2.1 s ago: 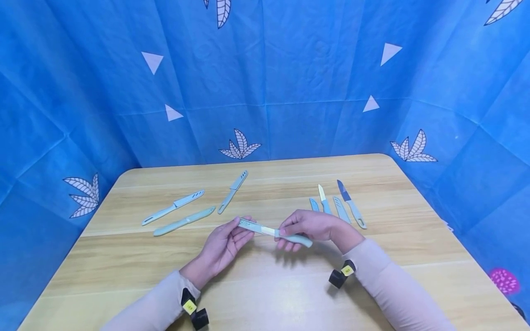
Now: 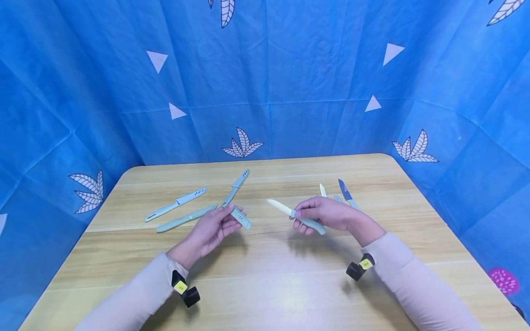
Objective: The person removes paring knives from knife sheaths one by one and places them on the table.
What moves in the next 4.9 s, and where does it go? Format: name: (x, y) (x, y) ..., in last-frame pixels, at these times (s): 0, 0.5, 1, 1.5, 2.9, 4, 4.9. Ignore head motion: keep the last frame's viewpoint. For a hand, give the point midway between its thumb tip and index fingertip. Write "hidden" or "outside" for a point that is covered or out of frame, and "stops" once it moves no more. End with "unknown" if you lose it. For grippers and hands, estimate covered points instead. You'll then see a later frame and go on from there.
small green knife with white blade: (296, 215) (299, 208) (301, 202) (302, 197) (303, 195) (303, 200) (301, 203)
narrow green knife sheath: (241, 219) (247, 212) (254, 206) (261, 203) (276, 200) (288, 205) (292, 210)
left hand: (232, 208) (240, 202) (247, 196) (255, 193) (273, 192) (286, 198) (290, 204)
right hand: (291, 218) (294, 210) (296, 202) (297, 198) (298, 193) (298, 196) (297, 200)

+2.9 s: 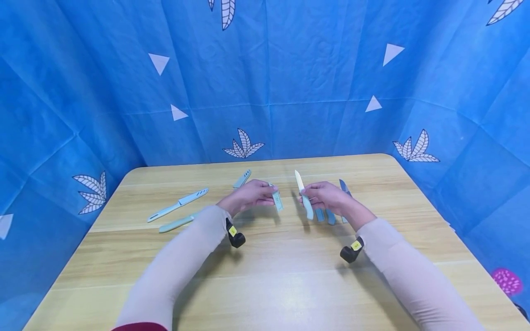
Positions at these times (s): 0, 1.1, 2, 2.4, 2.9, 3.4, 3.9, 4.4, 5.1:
narrow green knife sheath: (277, 200) (289, 204) (295, 210) stops
left hand: (274, 192) (287, 198) (291, 204) (290, 204) (288, 206) (288, 206) (287, 207) (284, 203) (274, 199)

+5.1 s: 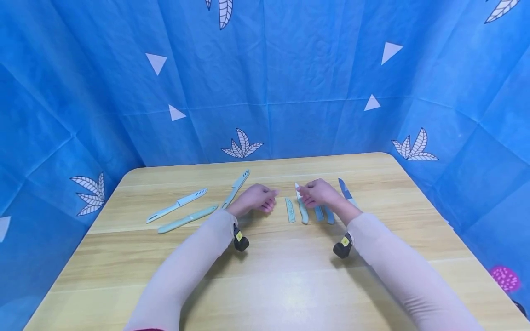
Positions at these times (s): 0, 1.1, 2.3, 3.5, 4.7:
light green knife with steel blade: (234, 191) hidden (234, 194) (249, 197) (257, 194)
left hand: (273, 199) (248, 185) (236, 187) (244, 185) (247, 183)
right hand: (296, 193) (274, 188) (256, 188) (248, 194) (252, 194)

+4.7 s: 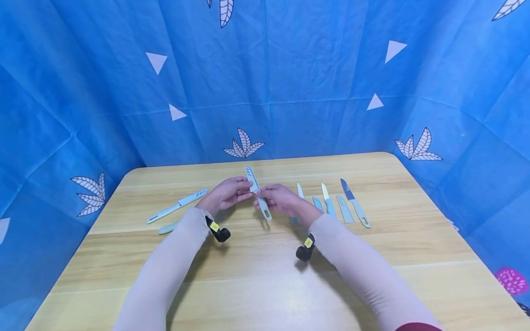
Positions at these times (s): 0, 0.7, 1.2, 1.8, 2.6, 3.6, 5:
light green knife with steel blade: (258, 195) (260, 197) (261, 201) (263, 206) (265, 216) (266, 223) (272, 226)
light green slotted knife sheath: (252, 179) (245, 184) (246, 190) (247, 196) (247, 207) (248, 218) (248, 219)
left hand: (248, 183) (242, 181) (239, 182) (236, 186) (237, 196) (237, 207) (236, 209)
right hand: (253, 195) (253, 198) (254, 202) (256, 207) (258, 217) (260, 226) (266, 229)

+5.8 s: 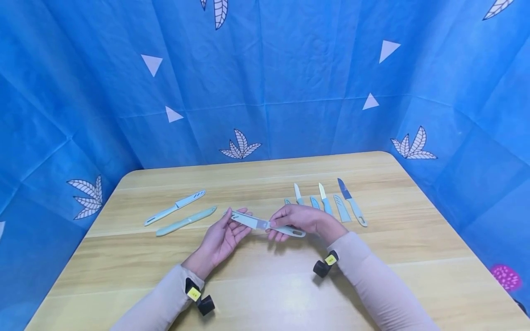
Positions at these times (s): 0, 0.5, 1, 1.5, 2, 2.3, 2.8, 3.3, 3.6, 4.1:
light green knife with steel blade: (271, 226) (272, 226) (274, 226) (277, 226) (278, 227) (279, 228) (283, 227) (285, 226) (286, 225) (288, 222)
light green slotted knife sheath: (244, 220) (243, 219) (241, 219) (240, 218) (239, 218) (237, 218) (237, 217) (235, 216) (234, 215) (232, 213)
left hand: (232, 210) (231, 209) (230, 209) (229, 208) (228, 208) (226, 208) (225, 208) (223, 206) (222, 205) (220, 203)
right hand: (265, 229) (266, 229) (268, 229) (271, 229) (273, 230) (275, 230) (278, 230) (280, 229) (282, 228) (285, 227)

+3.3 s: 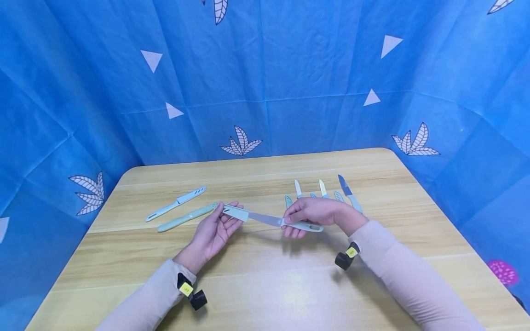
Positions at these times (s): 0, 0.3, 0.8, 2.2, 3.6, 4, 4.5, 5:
light green knife with steel blade: (285, 222) (286, 221) (288, 219) (286, 199) (283, 186) stops
light green slotted knife sheath: (235, 212) (234, 212) (232, 209) (241, 203) (248, 190) (249, 189) (252, 190) (255, 191)
left hand: (224, 203) (223, 202) (220, 200) (235, 192) (244, 181) (246, 180) (250, 181) (252, 183)
right hand: (281, 225) (282, 225) (285, 224) (282, 202) (277, 187) stops

